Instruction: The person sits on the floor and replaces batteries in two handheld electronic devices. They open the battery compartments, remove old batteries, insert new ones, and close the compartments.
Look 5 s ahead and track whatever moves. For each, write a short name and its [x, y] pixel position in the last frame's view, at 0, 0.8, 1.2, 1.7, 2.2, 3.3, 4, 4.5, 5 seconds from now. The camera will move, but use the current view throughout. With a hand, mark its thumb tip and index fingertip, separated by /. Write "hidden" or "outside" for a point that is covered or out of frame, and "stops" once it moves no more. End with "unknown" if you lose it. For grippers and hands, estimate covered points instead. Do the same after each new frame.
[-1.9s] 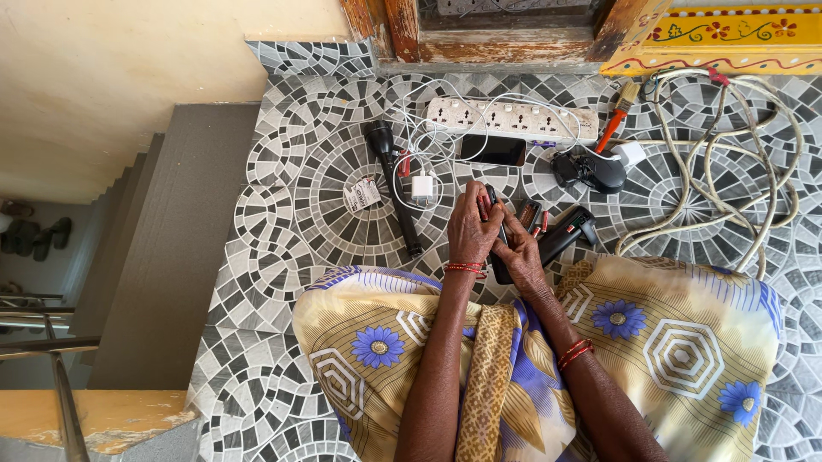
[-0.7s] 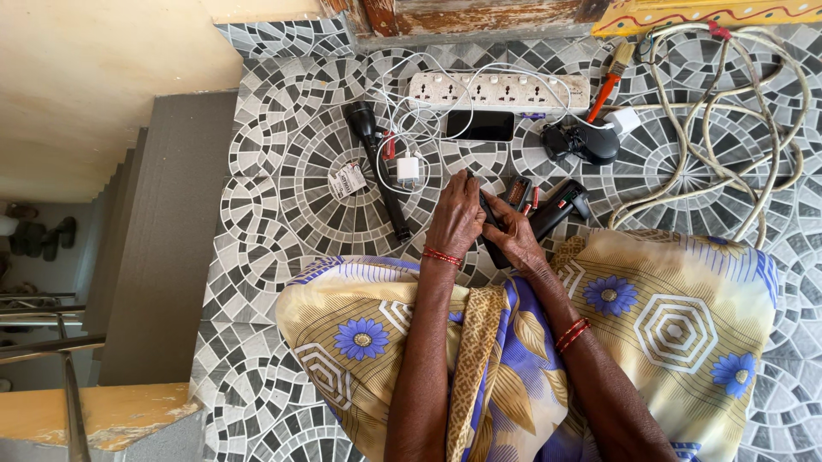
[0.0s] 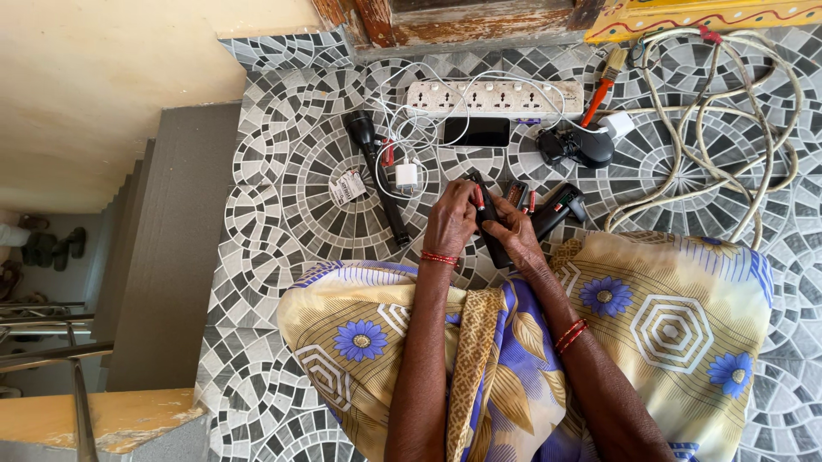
slim black remote control: [488, 222] [423, 212] [423, 206] [454, 172] [452, 174] [455, 193] stops
small red battery: [479, 196] [479, 173] [460, 206] stops
small red battery: hidden [408, 178] [411, 181] [456, 140] [455, 144] [468, 155] [474, 157] [472, 156] [468, 156]
left hand: [466, 203]/[469, 184] [414, 187]/[429, 194] [411, 185]/[426, 187] [451, 148]/[462, 149] [448, 154]/[460, 155] [464, 166]/[479, 168] [469, 171]/[482, 172] [463, 172]/[475, 174] [465, 169]/[475, 177]
right hand: [486, 224]/[489, 193] [480, 184]/[480, 172] [469, 212]/[470, 201] [473, 222]/[475, 208] [474, 209]/[478, 200] [471, 172]/[475, 164] [475, 179]/[479, 158] [472, 182]/[473, 160] [474, 177]/[471, 158]

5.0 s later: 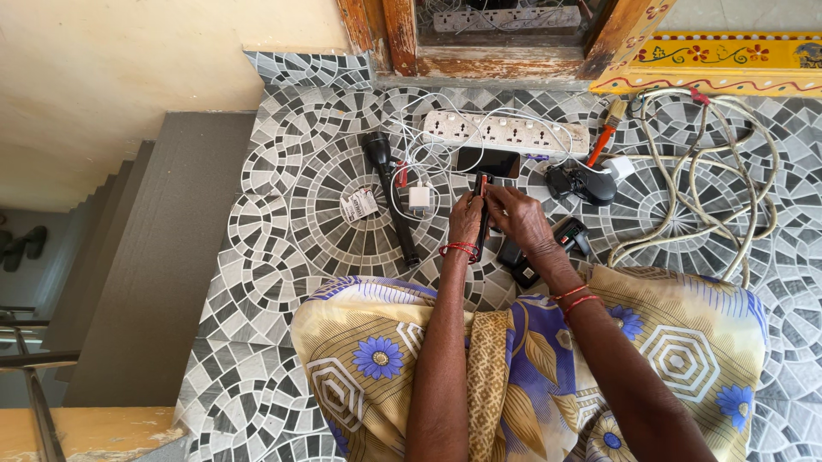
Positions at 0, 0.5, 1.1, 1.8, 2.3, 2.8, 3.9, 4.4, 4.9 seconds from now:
slim black remote control: [479, 218] [486, 215] [487, 210] [447, 229] [457, 230] [464, 238] stops
small red battery: [483, 185] [495, 188] [505, 190] [476, 222] [484, 221] stops
left hand: [478, 197]/[486, 205] [488, 200]/[488, 206] [489, 200]/[490, 202] [433, 211]/[442, 211] [446, 213]/[455, 215] [458, 220]/[451, 227] [736, 416]/[703, 391] [535, 327]/[530, 322] [540, 329]/[529, 338]
right hand: [489, 205]/[488, 186] [495, 195]/[506, 186] [504, 196]/[506, 188] [477, 234]/[482, 227] [510, 220]/[511, 216] [509, 231]/[510, 225] [713, 159]/[698, 156] [532, 320]/[525, 317] [541, 328]/[530, 320]

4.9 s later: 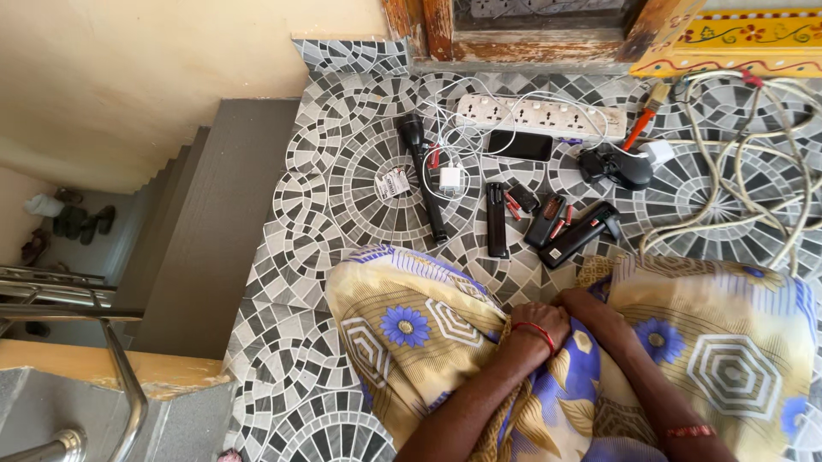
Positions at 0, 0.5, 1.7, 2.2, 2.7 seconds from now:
slim black remote control: [496, 219] [501, 224] [499, 223] [498, 226] [506, 241]
left hand: [563, 314]/[552, 324] [509, 231]/[494, 235] [513, 230]/[486, 224] [512, 232]/[487, 226] [474, 216]/[464, 208]
right hand: [565, 315]/[555, 306] [535, 233]/[534, 231] [555, 213]/[559, 214] [528, 218]/[530, 216] [486, 203]/[490, 199]

